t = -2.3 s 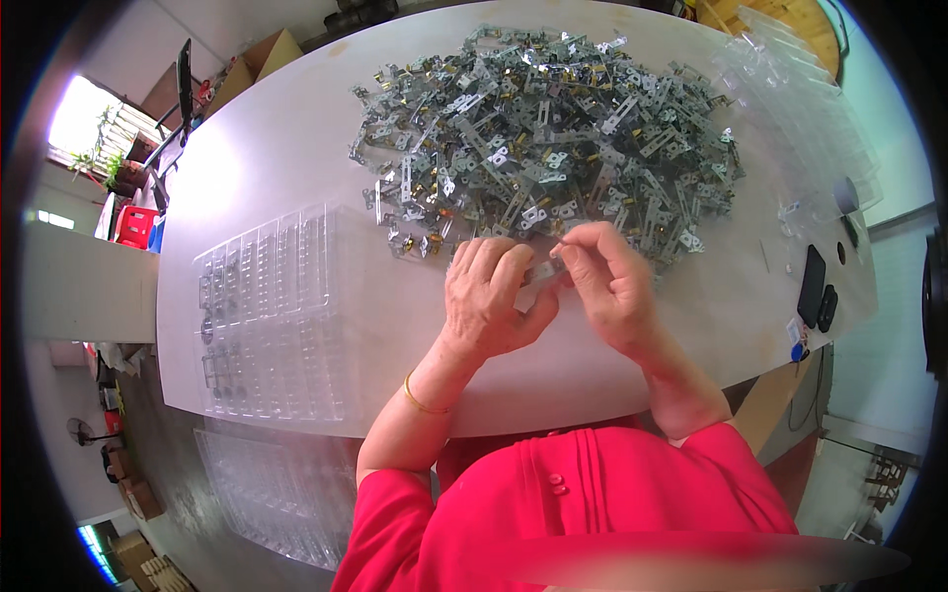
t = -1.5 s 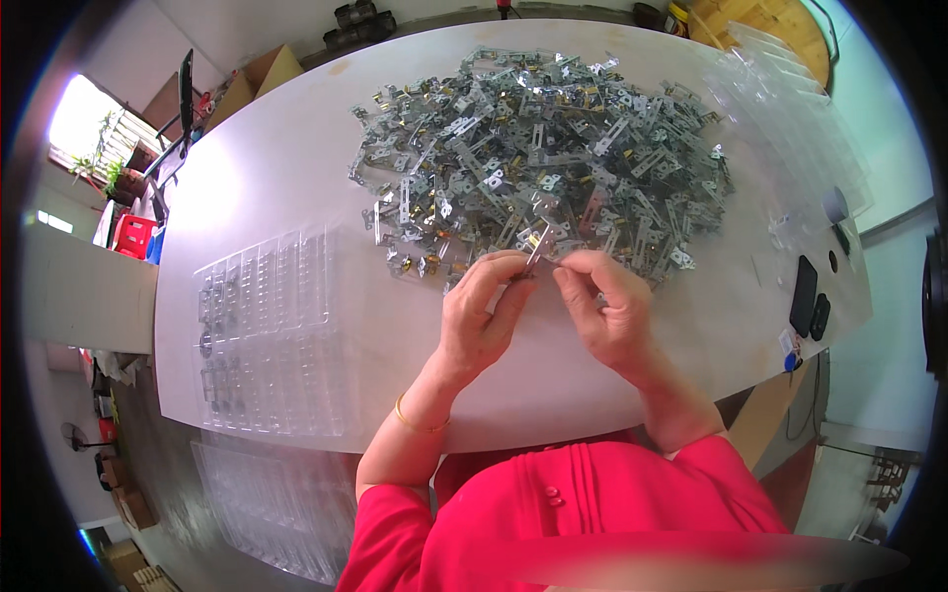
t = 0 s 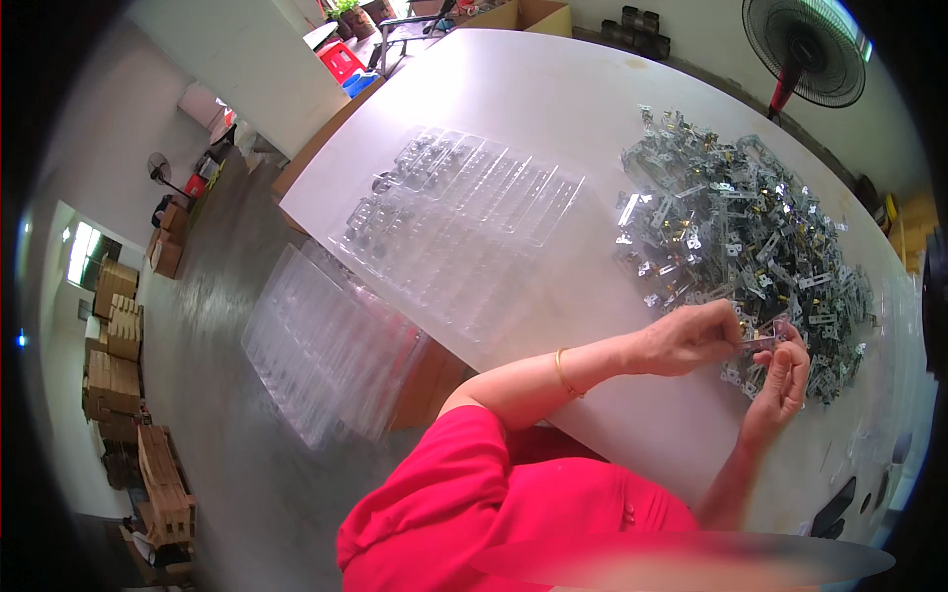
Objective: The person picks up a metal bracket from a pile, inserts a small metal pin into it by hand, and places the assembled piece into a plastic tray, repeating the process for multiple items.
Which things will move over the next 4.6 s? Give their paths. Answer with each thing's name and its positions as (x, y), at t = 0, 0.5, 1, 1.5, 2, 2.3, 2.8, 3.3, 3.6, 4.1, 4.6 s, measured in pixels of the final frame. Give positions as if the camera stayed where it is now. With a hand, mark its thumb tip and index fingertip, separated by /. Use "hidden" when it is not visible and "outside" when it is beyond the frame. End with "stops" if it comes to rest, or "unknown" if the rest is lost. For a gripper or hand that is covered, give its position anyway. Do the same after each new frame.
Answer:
slotted metal bracket: (760, 342) (756, 336) (727, 328) (467, 212) (395, 223) (396, 224) hidden hidden hidden hidden hidden
left hand: (725, 350)/(727, 338) (727, 351)/(725, 343) (704, 353)/(695, 336) (457, 238)/(452, 234) (394, 240)/(384, 241) (399, 241)/(390, 240) (401, 236)/(387, 235) (600, 255)/(592, 253) (666, 289)/(664, 284) (705, 307)/(709, 301) (718, 336)/(723, 320)
right hand: (782, 353)/(775, 345) (786, 353)/(775, 345) (752, 337)/(743, 336) (625, 358)/(626, 364) (614, 363)/(620, 367) (613, 365)/(618, 367) (612, 363)/(618, 360) (619, 373)/(619, 365) (613, 371)/(613, 362) (607, 368)/(603, 352) (609, 356)/(602, 341)

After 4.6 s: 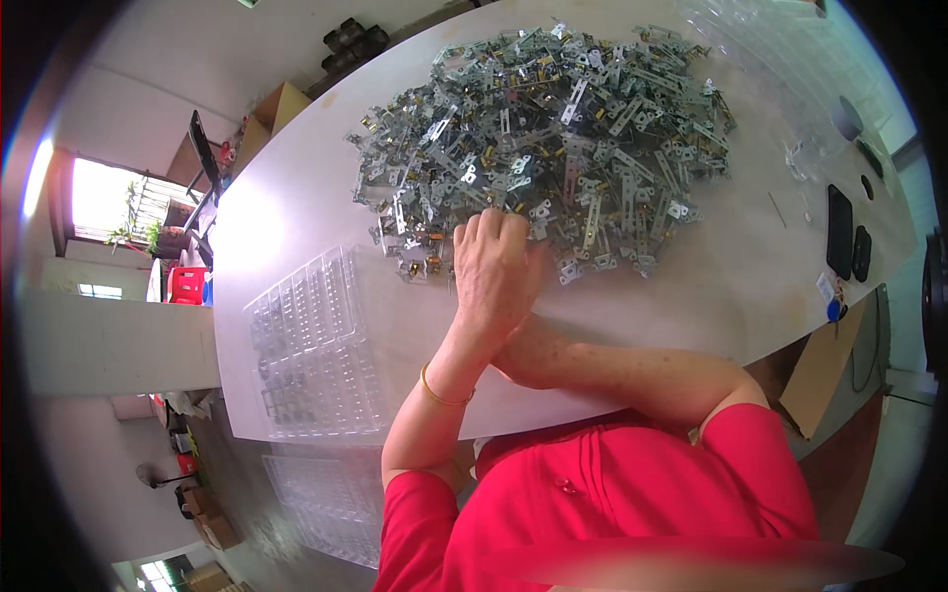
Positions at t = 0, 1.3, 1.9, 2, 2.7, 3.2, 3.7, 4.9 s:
slotted metal bracket: hidden (456, 180) (406, 200) (421, 236) (473, 284) (481, 260) (493, 269) (484, 265)
thin metal pin: hidden (467, 349) (458, 336) (462, 324) (492, 258) (494, 262) (494, 255) (502, 250)
left hand: (538, 247)/(525, 233) (473, 181)/(456, 186) (385, 185)/(391, 185) (396, 203)/(407, 202) (467, 252)/(470, 249) (476, 261)/(471, 256) (504, 276)/(496, 269) (483, 268)/(478, 260)
right hand: (478, 346)/(464, 341) (489, 351)/(479, 342) (472, 341)/(474, 329) (477, 338)/(477, 324) (503, 263)/(508, 254) (502, 266)/(506, 247) (505, 258)/(504, 249) (512, 256)/(511, 244)

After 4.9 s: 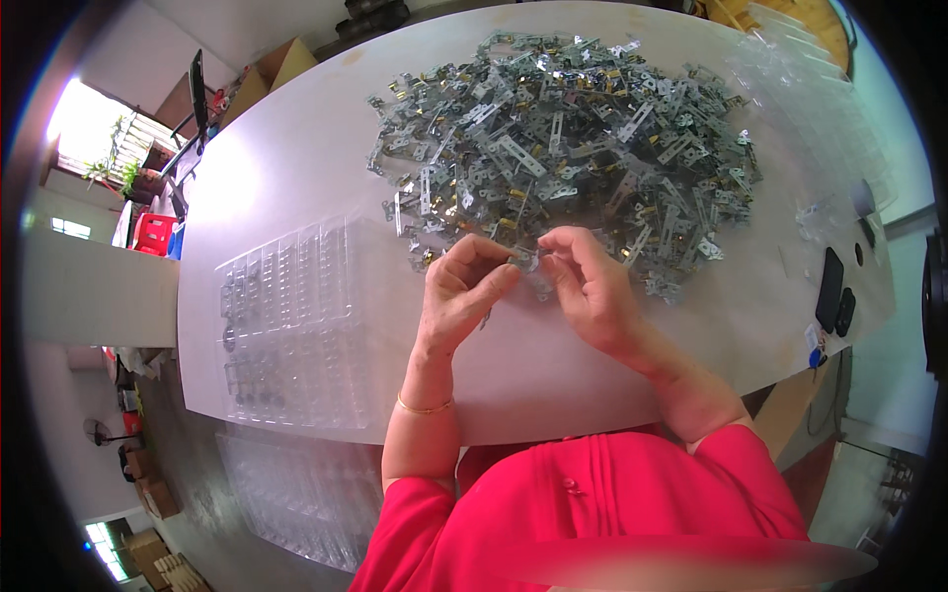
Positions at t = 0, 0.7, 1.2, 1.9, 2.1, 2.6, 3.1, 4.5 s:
slotted metal bracket: (517, 265) (549, 290) (518, 298) (516, 245) (508, 264) (515, 253) (525, 250) (523, 249)
thin metal pin: (539, 253) (539, 267) (539, 278) (543, 251) (549, 255) (543, 249) (543, 249) (547, 242)
left hand: (515, 268)/(509, 259) (547, 302)/(534, 285) (521, 264)/(522, 268) (505, 255)/(515, 244) (498, 248)/(520, 244) (513, 254)/(516, 259) (513, 258)/(508, 255) (505, 251)/(509, 258)
right hand: (548, 261)/(550, 249) (556, 262)/(555, 256) (546, 284)/(549, 278) (555, 261)/(552, 250) (555, 269)/(555, 258) (554, 262)/(555, 258) (553, 258)/(560, 250) (558, 251)/(558, 249)

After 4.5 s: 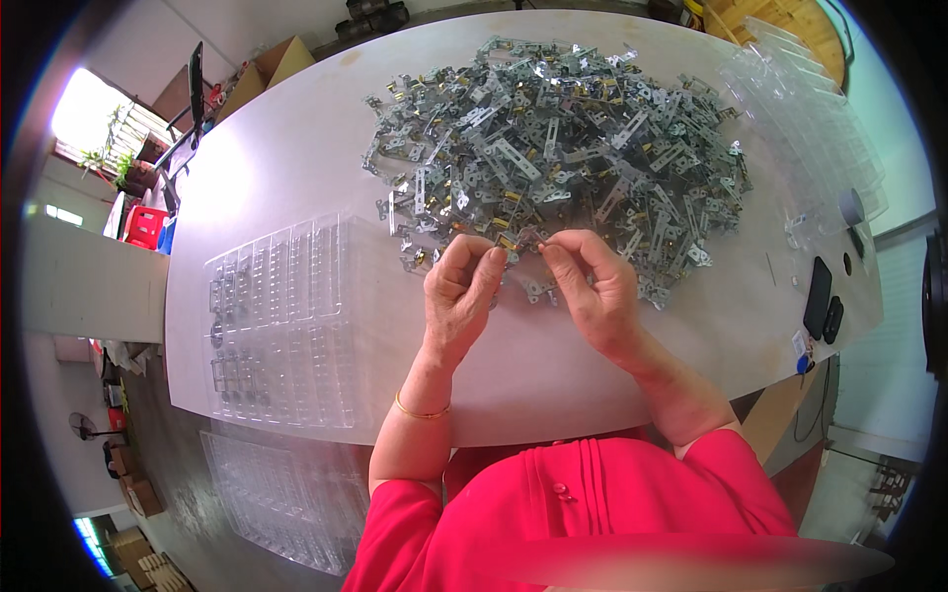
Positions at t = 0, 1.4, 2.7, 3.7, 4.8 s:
slotted metal bracket: (515, 250) (524, 261) (518, 244) (563, 254) (242, 253)
thin metal pin: (539, 244) (541, 246) (532, 247) hidden (474, 367)
left hand: (498, 252)/(500, 260) (519, 271)/(512, 260) (516, 261)/(505, 237) (547, 277)/(545, 252) (246, 270)/(246, 268)
right hand: (550, 253)/(550, 251) (558, 244)/(547, 238) (552, 252)/(544, 238) (593, 234)/(582, 219) (493, 361)/(484, 359)

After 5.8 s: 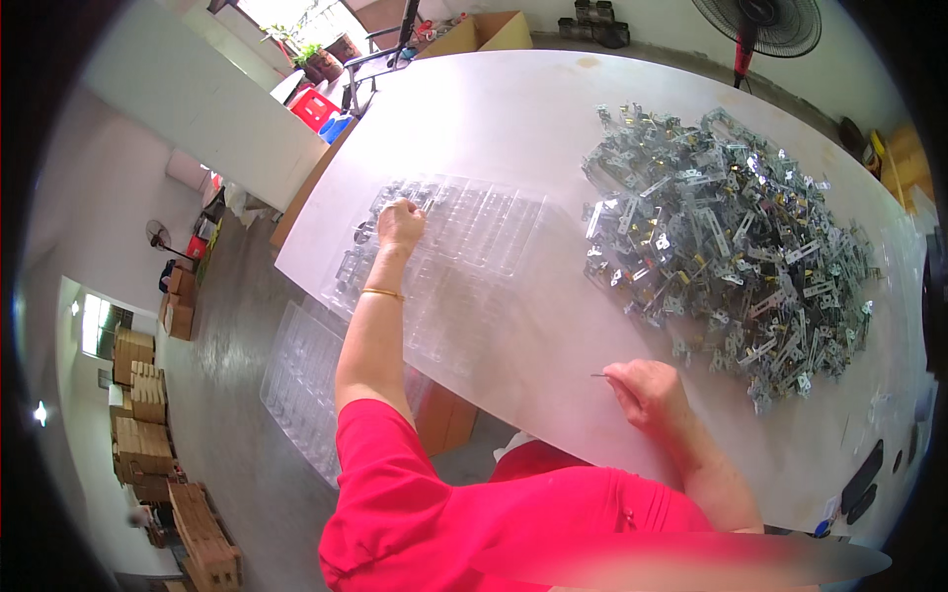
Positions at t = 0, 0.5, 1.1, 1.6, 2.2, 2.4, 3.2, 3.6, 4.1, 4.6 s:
slotted metal bracket: hidden hidden hidden hidden (660, 283) (665, 290) (683, 306) (647, 315) (649, 314) (671, 314)
thin metal pin: (598, 374) (578, 389) (555, 411) (558, 408) (586, 391) (691, 327) (702, 300) (706, 287) (681, 304) (682, 314)
left hand: (420, 210)/(415, 211) (527, 236)/(527, 228) (676, 372)/(677, 355) (674, 334)/(668, 326) (635, 295)/(630, 303) (637, 301)/(631, 308) (680, 317)/(692, 279) (658, 286)/(670, 281) (656, 284)/(664, 286) (663, 311)/(666, 300)
right hand: (612, 383)/(612, 373) (596, 399)/(597, 395) (570, 417)/(563, 410) (572, 411)/(570, 409) (602, 399)/(604, 398) (694, 338)/(699, 331) (715, 301)/(714, 293) (713, 306)/(714, 297) (685, 319)/(689, 313) (684, 327)/(692, 309)

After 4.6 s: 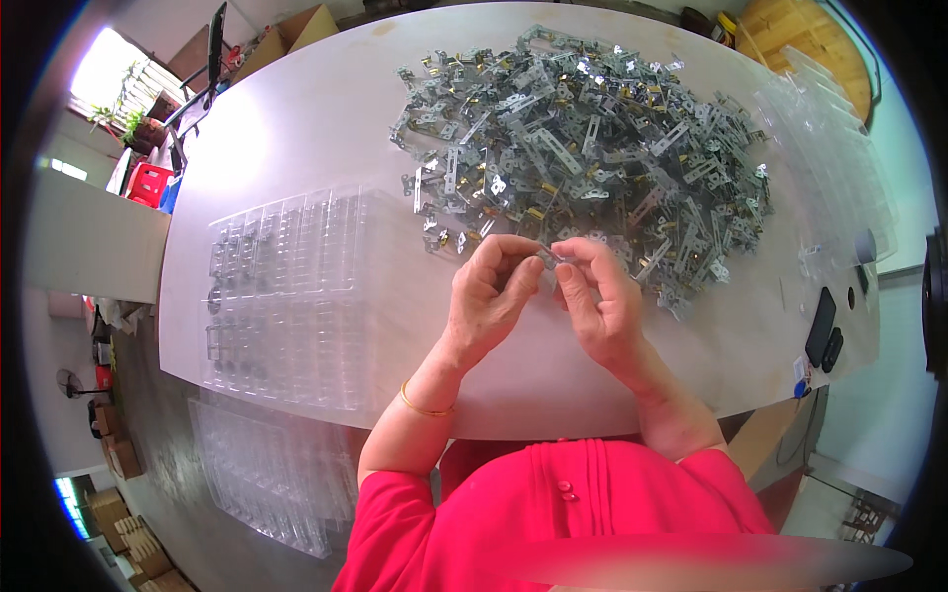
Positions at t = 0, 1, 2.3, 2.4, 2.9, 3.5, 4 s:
slotted metal bracket: (544, 260) (509, 281) (548, 282) (540, 277) (536, 264) (523, 263) (545, 246)
thin metal pin: (555, 258) (550, 256) (575, 280) (567, 290) (566, 271) (565, 251) (562, 255)
left hand: (534, 261)/(532, 247) (505, 243)/(516, 241) (552, 289)/(537, 268) (535, 264)/(526, 257) (498, 249)/(522, 247) (524, 248)/(547, 245) (550, 248)/(554, 232)
right hand: (562, 271)/(565, 247) (559, 265)/(562, 257) (587, 266)/(585, 260) (579, 283)/(580, 279) (585, 273)/(583, 262) (581, 255)/(580, 242) (573, 269)/(575, 256)

